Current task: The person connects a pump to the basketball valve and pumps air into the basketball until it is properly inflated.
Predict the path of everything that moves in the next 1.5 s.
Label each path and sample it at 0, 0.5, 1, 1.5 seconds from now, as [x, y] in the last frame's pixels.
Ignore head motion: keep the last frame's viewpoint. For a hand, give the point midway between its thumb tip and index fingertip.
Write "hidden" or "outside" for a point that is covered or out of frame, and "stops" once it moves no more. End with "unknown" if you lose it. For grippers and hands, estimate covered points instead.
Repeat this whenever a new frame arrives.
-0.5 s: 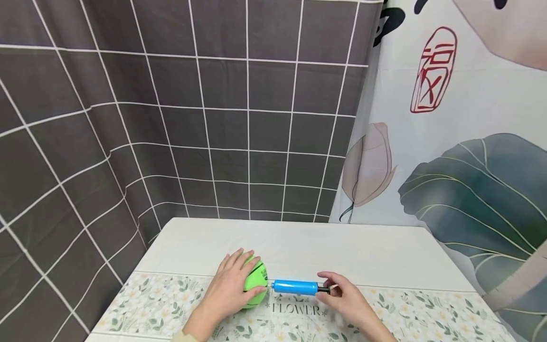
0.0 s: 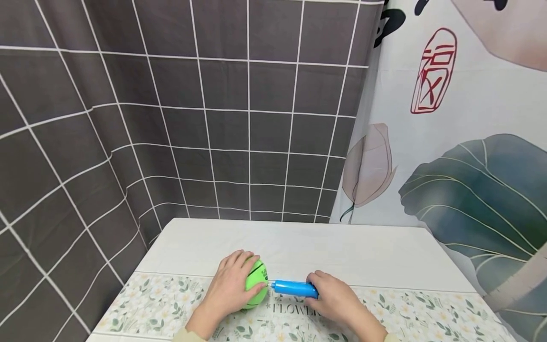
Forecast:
right hand: [307, 296] [289, 289] [291, 289] [294, 289]

